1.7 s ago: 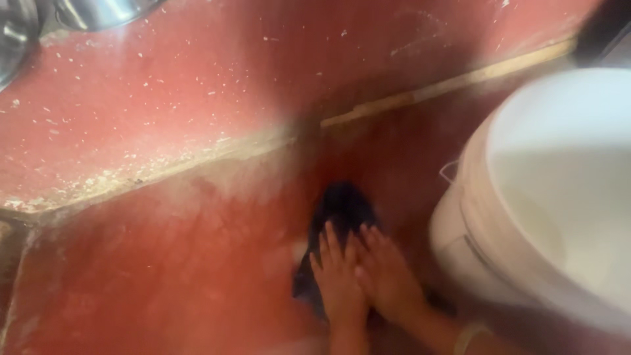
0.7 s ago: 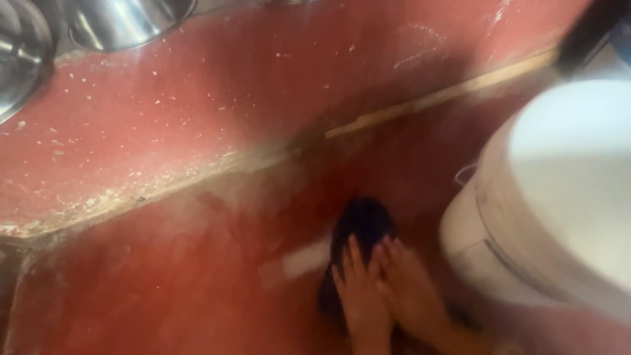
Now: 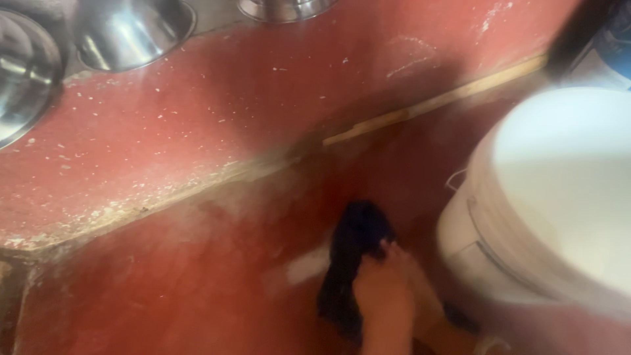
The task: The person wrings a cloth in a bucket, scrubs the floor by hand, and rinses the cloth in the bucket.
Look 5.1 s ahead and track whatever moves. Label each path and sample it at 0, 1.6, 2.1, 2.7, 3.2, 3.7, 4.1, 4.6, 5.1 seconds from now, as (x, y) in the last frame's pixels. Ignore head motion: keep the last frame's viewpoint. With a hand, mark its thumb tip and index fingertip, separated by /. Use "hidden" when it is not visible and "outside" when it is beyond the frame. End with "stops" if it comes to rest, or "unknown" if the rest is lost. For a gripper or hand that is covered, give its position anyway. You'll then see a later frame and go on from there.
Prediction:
dark blue cloth: (355, 251) (414, 283) (414, 283) (414, 283) (414, 283) (382, 261) (384, 207) (412, 135) (419, 122)
open white plastic bucket: (547, 205) (569, 188) (349, 165) (107, 255) (138, 249) stops
left hand: (396, 264)/(383, 250) (467, 195)/(441, 169) (281, 229)/(257, 210) outside (240, 282)/(189, 239) (376, 324)/(367, 277) (381, 251)/(366, 217) (408, 175)/(400, 142) (423, 164)/(411, 136)
right hand: (383, 283)/(378, 254) (572, 264)/(510, 269) (348, 275)/(342, 280) outside (263, 283)/(226, 233) (385, 331)/(366, 289) (380, 266)/(368, 230) (410, 193)/(400, 156) (415, 182)/(407, 146)

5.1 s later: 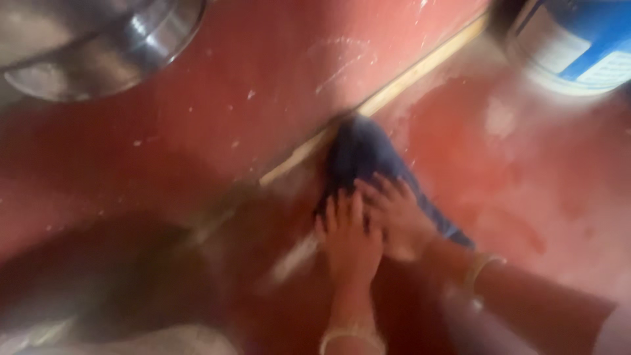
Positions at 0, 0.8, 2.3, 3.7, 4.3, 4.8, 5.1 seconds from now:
dark blue cloth: (363, 173) (375, 186) (465, 63) (583, 138) (616, 115) (610, 104) (599, 112)
left hand: (376, 218)/(358, 187) (376, 237)/(356, 206) (450, 109)/(443, 81) (584, 178)/(576, 146) (623, 142)/(611, 126) (607, 124)/(601, 112) (613, 133)/(596, 120)
right hand: (373, 236)/(357, 195) (379, 246)/(357, 210) (446, 121)/(446, 86) (570, 208)/(579, 160) (594, 154)/(616, 125) (592, 137)/(607, 110) (594, 143)/(603, 115)

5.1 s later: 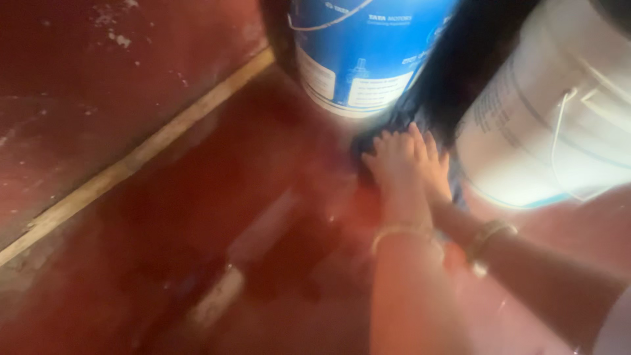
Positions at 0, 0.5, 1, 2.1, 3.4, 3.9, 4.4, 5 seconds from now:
dark blue cloth: (404, 128) (356, 161) (189, 226) (60, 325) (388, 196) (397, 190) (258, 283) outside
left hand: (416, 148)/(407, 136) (355, 195)/(342, 175) (191, 270)/(176, 246) outside/(55, 352) (405, 235)/(389, 204) (412, 231)/(394, 203) (289, 327)/(263, 297) outside
right hand: (408, 159)/(410, 130) (340, 217)/(335, 180) (177, 298)/(169, 248) outside (388, 267)/(383, 223) (388, 265)/(379, 223) outside/(238, 331) outside

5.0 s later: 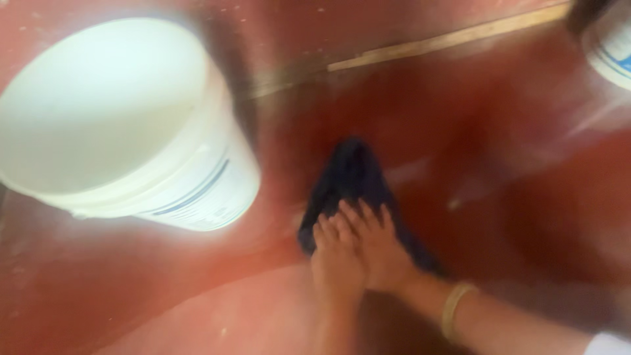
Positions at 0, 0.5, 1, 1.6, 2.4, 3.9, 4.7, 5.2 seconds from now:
dark blue cloth: (350, 195) (305, 210) (302, 206) (305, 214) (195, 281) outside (120, 337) (120, 287)
left hand: (351, 243)/(335, 213) (316, 253)/(298, 226) (314, 245)/(299, 220) (312, 255)/(296, 229) (206, 345)/(183, 319) outside outside/(107, 351) (136, 319)/(114, 292)
right hand: (339, 257)/(329, 216) (300, 266)/(288, 229) (300, 271)/(291, 228) (297, 279)/(288, 237) outside/(176, 328) outside outside (139, 344)/(111, 310)

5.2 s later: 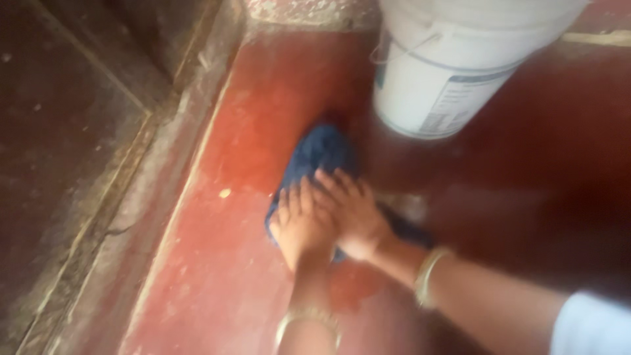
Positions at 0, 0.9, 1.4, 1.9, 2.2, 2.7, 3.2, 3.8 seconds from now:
dark blue cloth: (315, 173) (246, 171) (205, 236) (247, 248) (297, 219) (383, 188) (393, 186) (387, 182)
left hand: (318, 205)/(303, 178) (252, 205)/(232, 182) (216, 275)/(189, 255) (272, 286)/(240, 263) (314, 259)/(288, 230) (393, 228)/(378, 190) (399, 224)/(382, 190) (381, 216)/(370, 187)
right hand: (323, 224)/(310, 188) (253, 216)/(241, 186) (219, 285)/(197, 261) (267, 299)/(253, 272) (311, 274)/(294, 247) (388, 241)/(386, 201) (399, 233)/(393, 198) (383, 235)/(380, 196)

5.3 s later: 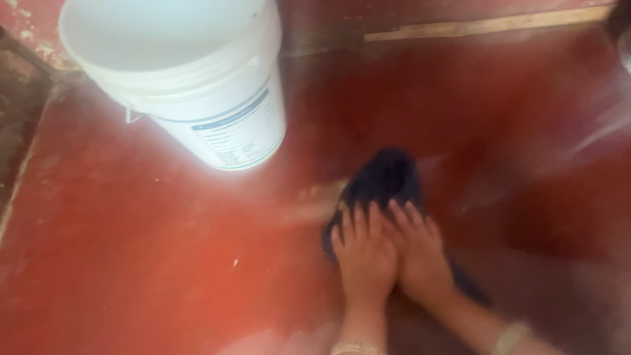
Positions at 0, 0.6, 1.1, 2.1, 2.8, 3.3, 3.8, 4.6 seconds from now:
dark blue cloth: (380, 200) (410, 185) (373, 222) (273, 241) (259, 223) (348, 223) (383, 224) (278, 322)
left hand: (383, 233)/(370, 203) (400, 222)/(390, 191) (367, 259)/(353, 225) (284, 281)/(264, 250) (261, 257)/(245, 230) (348, 259)/(335, 224) (373, 263)/(362, 231) (215, 212)/(202, 175)
right hand: (386, 251)/(382, 215) (402, 235)/(400, 201) (368, 275)/(363, 235) (282, 288)/(274, 257) (264, 271)/(256, 237) (351, 269)/(345, 233) (377, 271)/(373, 235) (235, 209)/(222, 177)

